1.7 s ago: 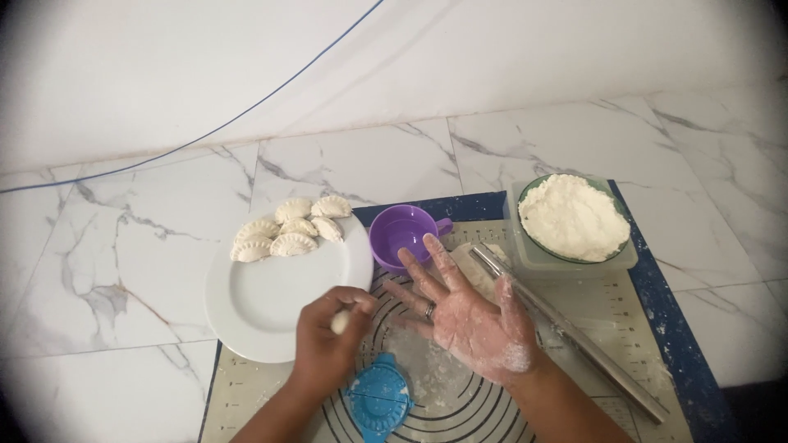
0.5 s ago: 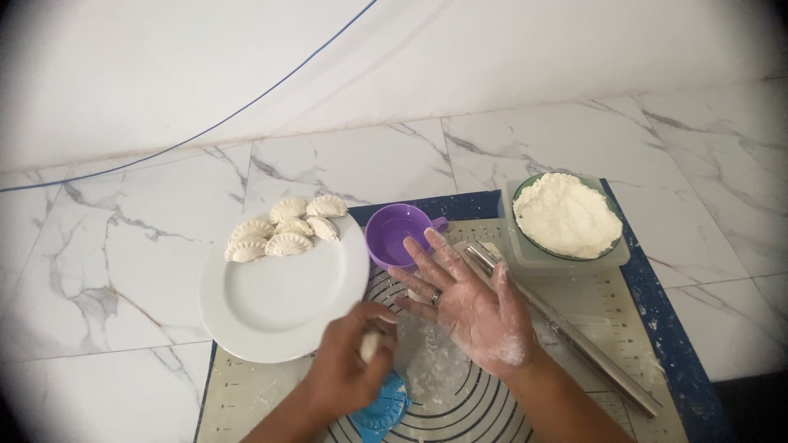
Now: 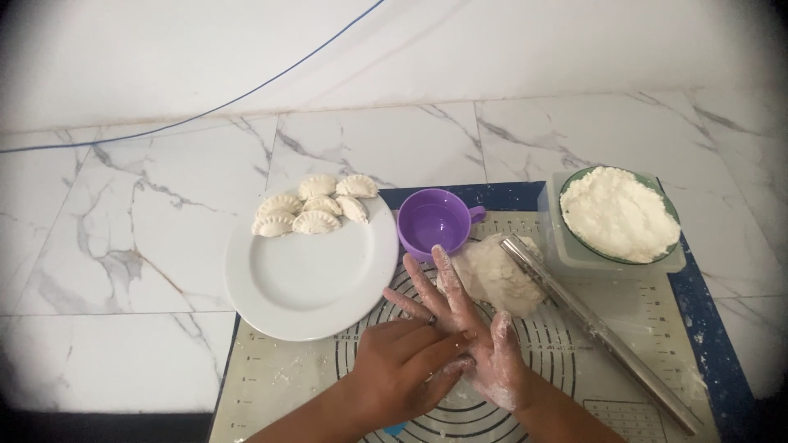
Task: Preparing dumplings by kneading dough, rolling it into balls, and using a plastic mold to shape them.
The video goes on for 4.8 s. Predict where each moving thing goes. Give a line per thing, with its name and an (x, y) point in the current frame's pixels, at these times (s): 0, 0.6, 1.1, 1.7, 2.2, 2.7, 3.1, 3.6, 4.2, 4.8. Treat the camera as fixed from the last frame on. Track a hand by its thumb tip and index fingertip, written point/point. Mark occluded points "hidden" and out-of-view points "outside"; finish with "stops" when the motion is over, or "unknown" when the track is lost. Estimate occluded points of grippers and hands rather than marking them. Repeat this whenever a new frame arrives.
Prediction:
small white dough ball: hidden hidden (412, 356) (391, 324) (385, 316) (379, 317) (381, 327) (378, 314) (343, 280) (347, 302)
left hand: (458, 363)/(470, 339) (453, 346)/(456, 346) (441, 348)/(441, 331) (424, 323)/(418, 314) (422, 319)/(412, 313) (411, 311)/(409, 297) (379, 311)/(385, 290) (377, 294)/(378, 280) (328, 251)/(347, 234) (347, 253)/(353, 284)
right hand: (500, 311)/(432, 252) (490, 303)/(425, 251) (513, 287)/(442, 237) (541, 269)/(463, 223) (543, 270)/(469, 222) (547, 269)/(471, 219) (547, 262)/(471, 217) (544, 260)/(457, 230) (548, 261)/(462, 242) (544, 260)/(447, 253)

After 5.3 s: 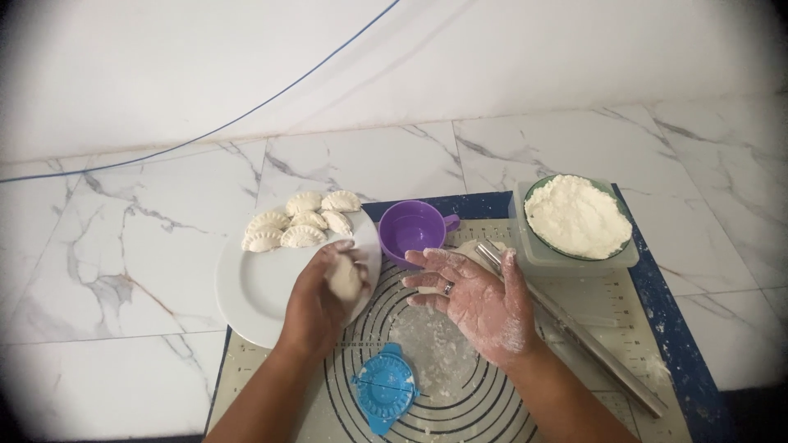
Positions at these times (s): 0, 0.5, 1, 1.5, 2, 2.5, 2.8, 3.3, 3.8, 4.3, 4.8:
small white dough ball: (345, 279) (330, 292) (341, 310) (334, 280) (334, 301) (329, 303) (341, 282) (326, 297) (330, 306) (346, 281) (331, 298)
left hand: (330, 258)/(350, 242) (327, 256)/(341, 268) (346, 262)/(344, 294) (324, 261)/(344, 242) (326, 249)/(338, 290) (321, 252)/(333, 294) (336, 269)/(340, 246) (318, 262)/(333, 268) (326, 258)/(327, 289) (334, 277)/(348, 251) (323, 265)/(339, 269)
right hand: (510, 252)/(427, 253) (514, 251)/(431, 254) (518, 251)/(434, 252) (521, 250)/(439, 250) (530, 250)/(437, 248) (544, 252)/(449, 244) (555, 253)/(458, 242) (546, 249)/(455, 251) (547, 250)/(458, 251) (543, 253)/(456, 255) (547, 257)/(461, 257)

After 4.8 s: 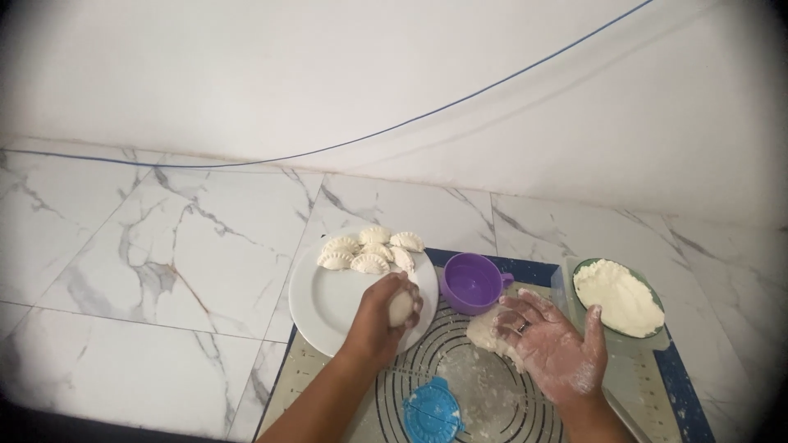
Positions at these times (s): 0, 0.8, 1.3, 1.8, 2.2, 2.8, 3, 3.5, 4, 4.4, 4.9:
small white dough ball: (400, 308) (420, 299) (395, 312) (400, 296) (392, 298) (393, 298) (428, 294) (457, 324) (457, 327) (460, 326) (465, 320)
left hand: (399, 277)/(410, 284) (412, 282)/(426, 268) (399, 280)/(403, 298) (385, 264)/(408, 275) (392, 271)/(399, 274) (386, 262)/(400, 294) (426, 298)/(432, 270) (460, 346)/(453, 289) (460, 349)/(450, 305) (464, 346)/(449, 306) (464, 340)/(454, 298)
right hand: (597, 304)/(523, 292) (592, 301)/(515, 290) (591, 303)/(519, 293) (585, 303)/(514, 291) (571, 303)/(505, 293) (558, 299)/(495, 292) (488, 323)/(472, 296) (450, 351)/(461, 303) (445, 358)/(464, 307) (444, 359)/(463, 305) (458, 345)/(474, 299)

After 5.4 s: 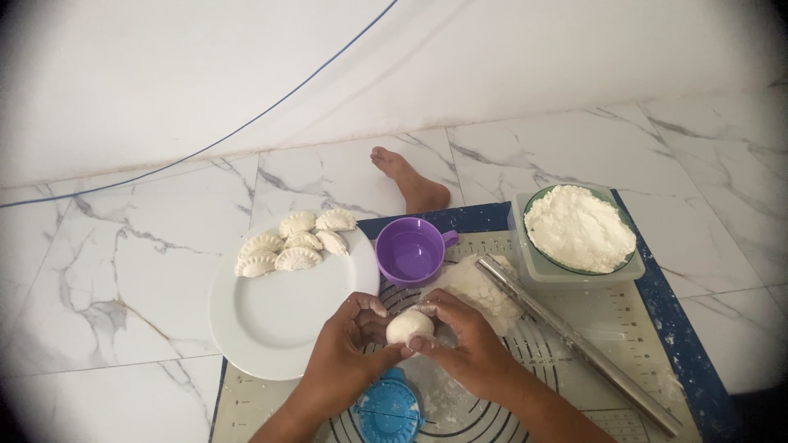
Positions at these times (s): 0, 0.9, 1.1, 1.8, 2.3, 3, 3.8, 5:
small white dough ball: (410, 330) (409, 331) (412, 332) (480, 330) (461, 298) (462, 309) (409, 337) (406, 337)
left hand: (407, 352)/(388, 316) (410, 351)/(396, 312) (409, 357)/(394, 307) (392, 331)/(392, 311) (390, 327)/(392, 312) (392, 329)/(396, 317) (401, 340)/(408, 322) (409, 358)/(415, 323)
right hand: (410, 343)/(408, 325) (408, 340)/(407, 321) (404, 350)/(403, 322) (481, 281)/(479, 316) (474, 276)/(450, 261) (481, 287)/(447, 285) (406, 363)/(403, 310) (407, 366)/(407, 317)

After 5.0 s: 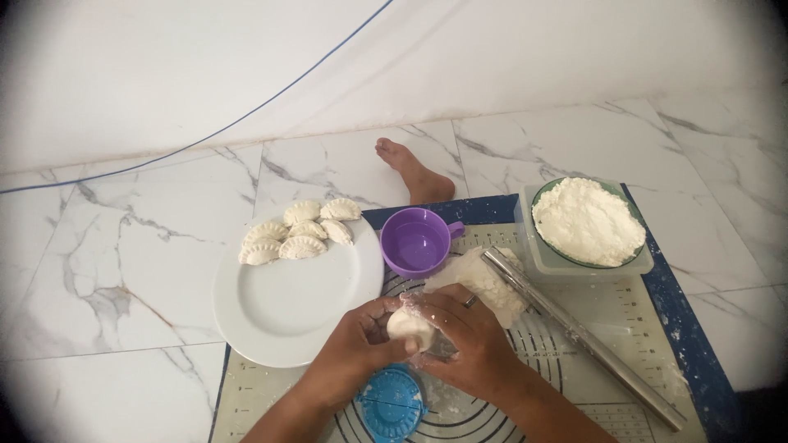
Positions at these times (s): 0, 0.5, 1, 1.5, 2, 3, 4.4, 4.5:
small white dough ball: (410, 329) (413, 340) (412, 331) (414, 335) (418, 336) (413, 329) (471, 287) (474, 283)
left hand: (414, 349)/(419, 315) (419, 351)/(425, 324) (409, 345)/(414, 308) (413, 351)/(411, 295) (413, 360)/(409, 283) (413, 360)/(409, 292) (388, 308)/(404, 288) (388, 309)/(404, 289)
right hand: (411, 358)/(412, 308) (407, 372)/(398, 311) (414, 366)/(403, 300) (416, 368)/(403, 305) (416, 365)/(409, 306) (412, 368)/(411, 299) (485, 285)/(461, 254) (487, 281)/(473, 249)

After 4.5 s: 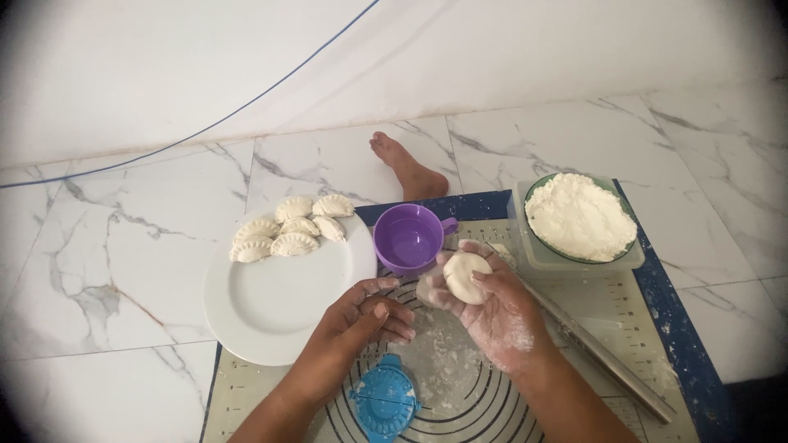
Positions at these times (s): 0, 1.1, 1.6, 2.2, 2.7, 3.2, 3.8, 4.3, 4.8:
small white dough ball: (467, 278) (483, 309) (491, 298) (487, 319) (466, 302) (477, 319) (482, 311) (481, 298) (485, 298)
right hand: (480, 276)/(466, 244) (493, 264)/(487, 296) (520, 251)/(489, 275) (483, 275)/(477, 290) (479, 269)/(453, 279) (476, 274)/(466, 311) (488, 268)/(477, 299) (497, 261)/(472, 263) (489, 271)/(470, 271)

